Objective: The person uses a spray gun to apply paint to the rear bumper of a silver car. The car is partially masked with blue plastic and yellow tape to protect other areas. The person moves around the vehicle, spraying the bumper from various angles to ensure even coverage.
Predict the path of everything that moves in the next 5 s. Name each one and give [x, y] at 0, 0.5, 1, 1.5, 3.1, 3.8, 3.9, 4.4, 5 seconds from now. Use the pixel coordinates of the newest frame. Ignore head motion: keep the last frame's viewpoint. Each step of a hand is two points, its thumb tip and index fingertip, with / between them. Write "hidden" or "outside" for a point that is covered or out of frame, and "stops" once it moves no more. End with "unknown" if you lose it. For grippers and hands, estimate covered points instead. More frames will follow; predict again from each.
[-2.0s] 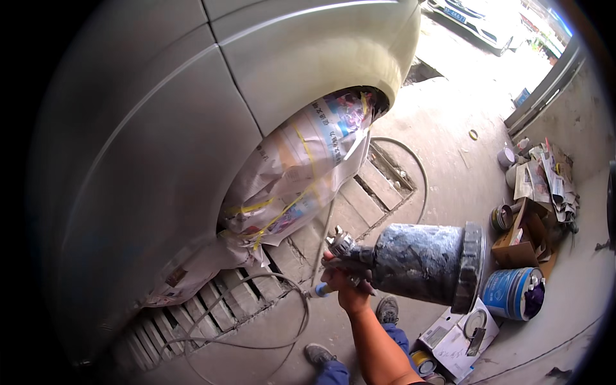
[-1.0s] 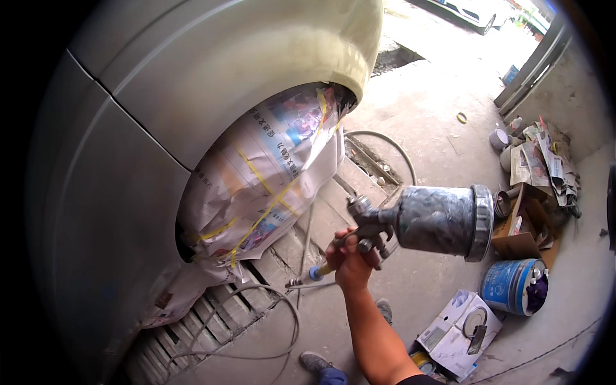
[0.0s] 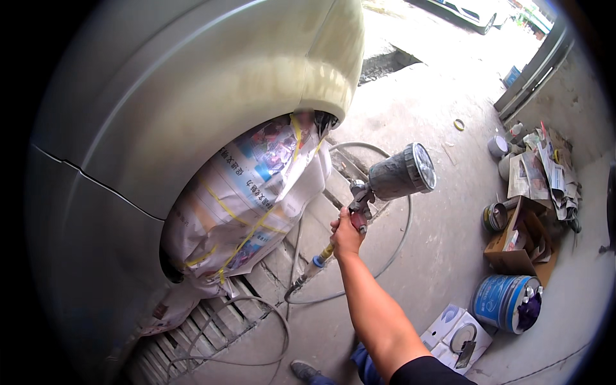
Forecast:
paint spray gun with cup: [383, 183] [455, 193] [416, 282] [502, 156] [454, 219] [481, 206] [478, 195] [529, 115] [522, 134]
grey air hose: [287, 322] [289, 330] [278, 345] [282, 338] [295, 332] [320, 306] [323, 310] [338, 291] [325, 282]
right hand: [344, 208]/[343, 214] [411, 233]/[407, 227] [383, 350]/[373, 336] [481, 200]/[474, 191] [448, 280]/[439, 280] [475, 255]/[470, 259] [476, 245]/[473, 248] [501, 145]/[495, 141] [504, 145]/[500, 140]

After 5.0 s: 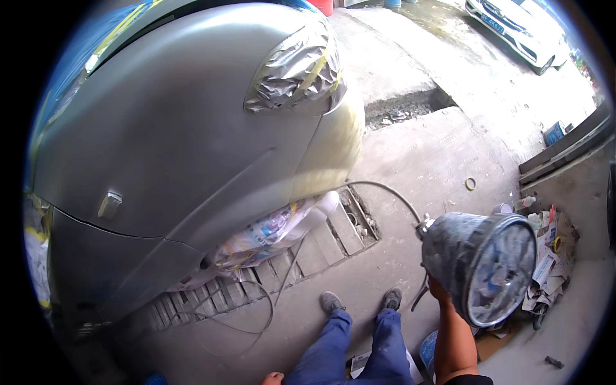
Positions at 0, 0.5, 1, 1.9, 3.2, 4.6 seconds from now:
paint spray gun with cup: [464, 258] [390, 280] [477, 233] [440, 242] [588, 221] [467, 183]
grey air hose: [273, 305] [292, 295] [290, 296] [272, 303] [299, 274] [383, 233]
left hand: [281, 374]/[282, 376] outside outside outside [438, 332]/[432, 309] [447, 346]/[445, 355]
right hand: [438, 262]/[436, 257] [394, 263]/[391, 258] [427, 242]/[425, 235] [408, 271]/[408, 263] [493, 329]/[501, 284] [462, 224]/[459, 222]

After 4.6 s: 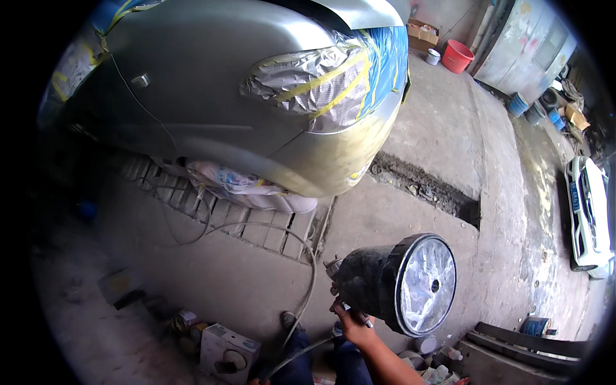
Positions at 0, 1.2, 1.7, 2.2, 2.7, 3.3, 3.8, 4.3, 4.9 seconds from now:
paint spray gun with cup: [380, 284] [427, 285] [332, 291] [347, 294] [385, 301] [324, 289] [338, 286] [389, 273] [357, 257]
grey air hose: [313, 260] [310, 263] [311, 261] [315, 265] [310, 266] [308, 253] [314, 263] [317, 274] [318, 276]
left hand: [270, 380]/[263, 384] [284, 373]/[281, 364] [284, 369]/[281, 361] [282, 368]/[277, 362] [283, 368]/[278, 363] [280, 367]/[274, 362] [277, 366]/[269, 360] [274, 363]/[271, 356] [264, 355]/[261, 348]
right hand: [339, 307]/[340, 303] [376, 289]/[381, 281] [323, 291]/[323, 290] [320, 288]/[321, 287] [352, 293]/[354, 291] [315, 287]/[318, 278] [322, 283]/[325, 276] [358, 274]/[360, 271] [335, 268]/[337, 265]

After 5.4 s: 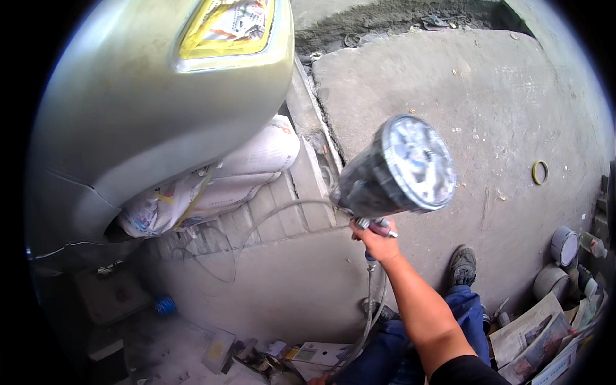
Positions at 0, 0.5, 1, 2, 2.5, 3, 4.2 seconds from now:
paint spray gun with cup: [383, 178] [445, 109] [340, 297] [309, 244] [268, 282] [276, 348] hidden
grey air hose: [313, 202] [367, 226] [332, 208] [293, 318] [249, 325] [298, 204] [354, 245]
left hand: [335, 384]/[327, 374] [332, 380]/[324, 369] outside [254, 374]/[250, 372] [241, 366]/[237, 364] [239, 362]/[238, 359] [305, 372]/[297, 372]
right hand: [353, 226]/[356, 223] [405, 153]/[401, 157] [356, 311]/[353, 292] [271, 261]/[276, 256] [227, 276]/[229, 269] [262, 352]/[266, 345] [552, 272]/[551, 214]

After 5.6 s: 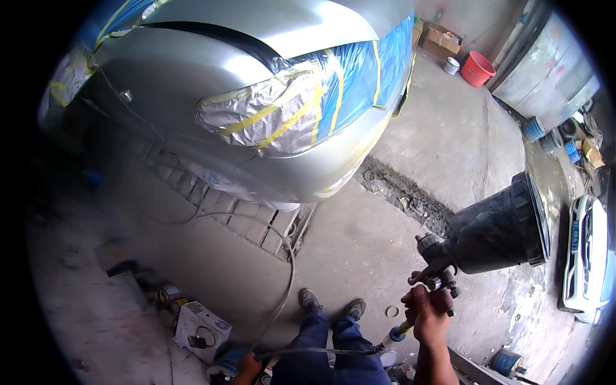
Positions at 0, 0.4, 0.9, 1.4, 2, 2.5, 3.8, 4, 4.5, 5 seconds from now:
paint spray gun with cup: [472, 243] [441, 218] [502, 171] [460, 141] [465, 177] [491, 145] [477, 121] [467, 103] [488, 77] [463, 79]
grey air hose: [292, 274] [292, 275] [296, 272] [334, 295] [337, 304] [401, 307] [420, 289] [427, 284] [439, 259] [444, 262]
left hand: [262, 360]/[255, 359] [260, 352]/[256, 350] [286, 347]/[282, 349] [341, 366]/[340, 372] [355, 366]/[352, 372] [402, 344]/[399, 350] [412, 325]/[404, 328] [418, 320]/[415, 326] [427, 300]/[424, 305] [418, 300]/[415, 305]
right hand: [416, 288]/[416, 278] [387, 298]/[384, 292] [468, 232]/[458, 238] [466, 202]/[454, 208] [451, 223]/[448, 226] [477, 173]/[469, 174] [478, 153]/[467, 157] [476, 139]/[469, 148] [488, 108]/[485, 113] [480, 115]/[472, 124]

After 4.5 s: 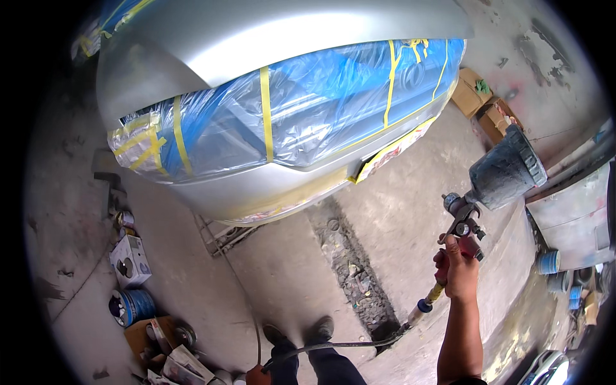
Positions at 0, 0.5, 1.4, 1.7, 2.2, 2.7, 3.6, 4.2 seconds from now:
paint spray gun with cup: [486, 188] [422, 174] [483, 150] [464, 137] [508, 142] [464, 223] [437, 257] [399, 274]
grey air hose: [313, 347] [314, 355] [350, 337] [360, 343] [371, 305] [348, 337] [318, 337] [301, 334]
left hand: [268, 370]/[264, 372] [258, 364]/[255, 366] [289, 356]/[284, 358] [296, 357]/[290, 358] [315, 343]/[308, 347] [299, 363]/[292, 363] [283, 374]/[278, 375] [267, 365]/[263, 366]
right hand: [450, 237]/[444, 241] [401, 247]/[387, 251] [466, 196]/[466, 207] [458, 189]/[454, 200] [485, 171]/[484, 178] [437, 252]/[438, 248] [395, 274]/[398, 266] [360, 285]/[360, 279]

